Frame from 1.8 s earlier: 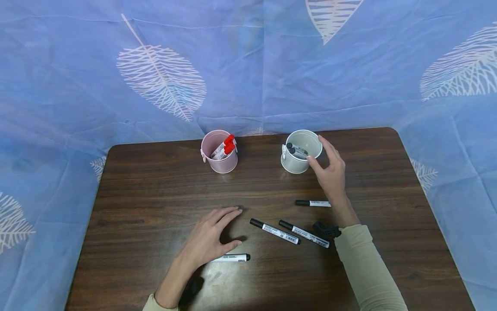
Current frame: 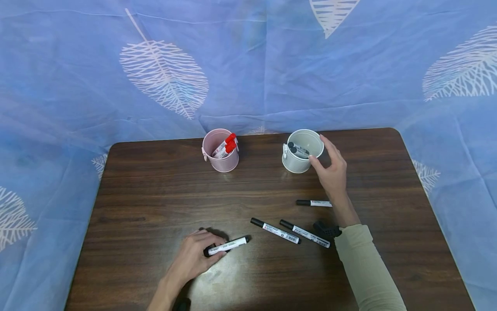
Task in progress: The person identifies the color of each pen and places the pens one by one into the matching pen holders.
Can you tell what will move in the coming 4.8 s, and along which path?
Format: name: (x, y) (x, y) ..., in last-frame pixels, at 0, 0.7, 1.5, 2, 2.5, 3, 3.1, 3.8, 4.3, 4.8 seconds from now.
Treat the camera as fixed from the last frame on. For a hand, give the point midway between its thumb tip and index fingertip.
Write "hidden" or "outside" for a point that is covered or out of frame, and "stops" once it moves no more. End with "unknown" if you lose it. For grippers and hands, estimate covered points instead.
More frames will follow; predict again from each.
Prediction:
black-capped white marker: (228, 246) (222, 235) (234, 206) (244, 188) (248, 182) (255, 165) (258, 158) (267, 150) (279, 140) (286, 139)
left hand: (231, 250) (227, 238) (238, 210) (246, 191) (250, 184) (257, 166) (261, 159) (270, 151) (282, 139) (289, 139)

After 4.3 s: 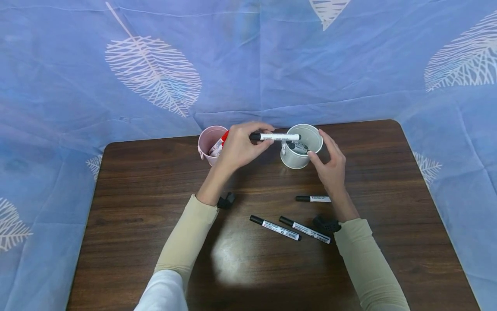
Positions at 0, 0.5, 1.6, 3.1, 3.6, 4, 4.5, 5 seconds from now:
black-capped white marker: (276, 137) (283, 135) (297, 144) hidden hidden hidden hidden hidden
black-capped white marker: (315, 199) (315, 199) (315, 199) (315, 199) (315, 199) (315, 199) (325, 196) (331, 190)
left hand: (279, 135) (286, 135) (304, 133) (310, 140) stops
right hand: (320, 141) (320, 142) (324, 141) (336, 168) (338, 183) (340, 196) (343, 198) (348, 192)

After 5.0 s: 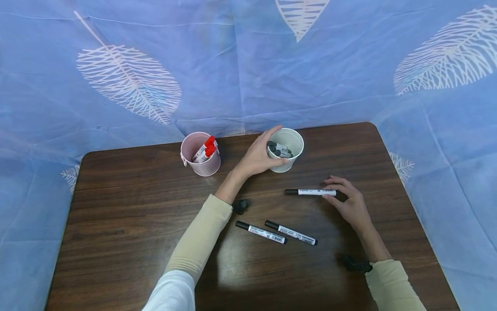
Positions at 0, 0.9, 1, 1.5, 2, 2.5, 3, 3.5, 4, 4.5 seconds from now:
black-capped white marker: (311, 192) (321, 175) (322, 175) (324, 168) (323, 156) (320, 149) (314, 142) (309, 141) (303, 140) (296, 141)
right hand: (329, 193) (340, 177) (341, 176) (345, 169) (345, 158) (340, 150) (334, 143) (328, 141) (323, 140) (319, 137)

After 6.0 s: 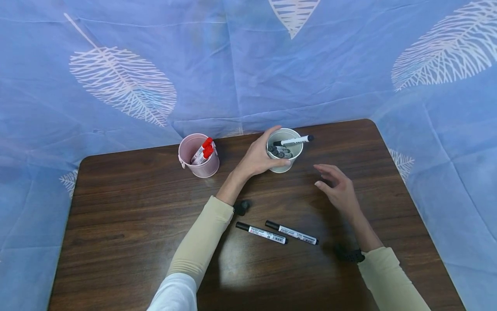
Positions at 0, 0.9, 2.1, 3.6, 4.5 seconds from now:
black-capped white marker: (291, 232) (291, 232) (291, 232) (306, 207) (317, 186)
right hand: (321, 172) (318, 191) (313, 230) (325, 208) (339, 184)

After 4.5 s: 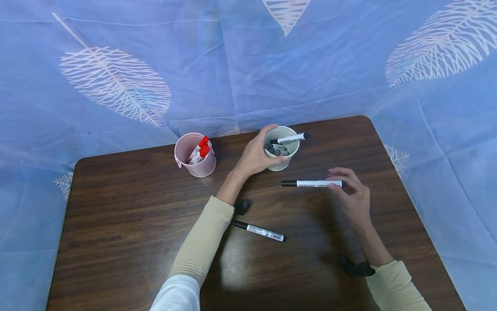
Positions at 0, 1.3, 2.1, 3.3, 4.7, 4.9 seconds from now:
black-capped white marker: (313, 183) (313, 152) (306, 144) (291, 144) stops
right hand: (335, 181) (337, 149) (330, 142) (310, 134) (306, 165) (304, 168)

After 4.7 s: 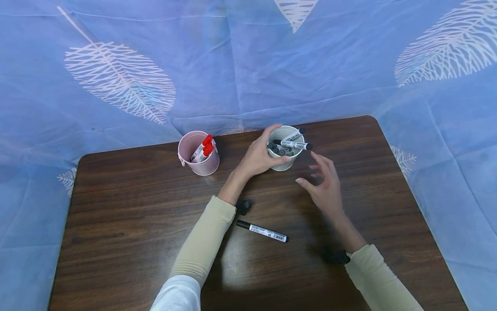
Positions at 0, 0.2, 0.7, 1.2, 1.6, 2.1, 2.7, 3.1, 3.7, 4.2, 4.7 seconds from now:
black-capped white marker: (262, 231) (262, 231) (262, 231) (262, 231) (262, 231) (262, 231) (262, 231) (262, 231) (265, 232) (267, 229) (272, 226)
right hand: (311, 166) (309, 168) (307, 177) (300, 193) (298, 202) (293, 215) (286, 229) (283, 233) (287, 233) (289, 232) (294, 227)

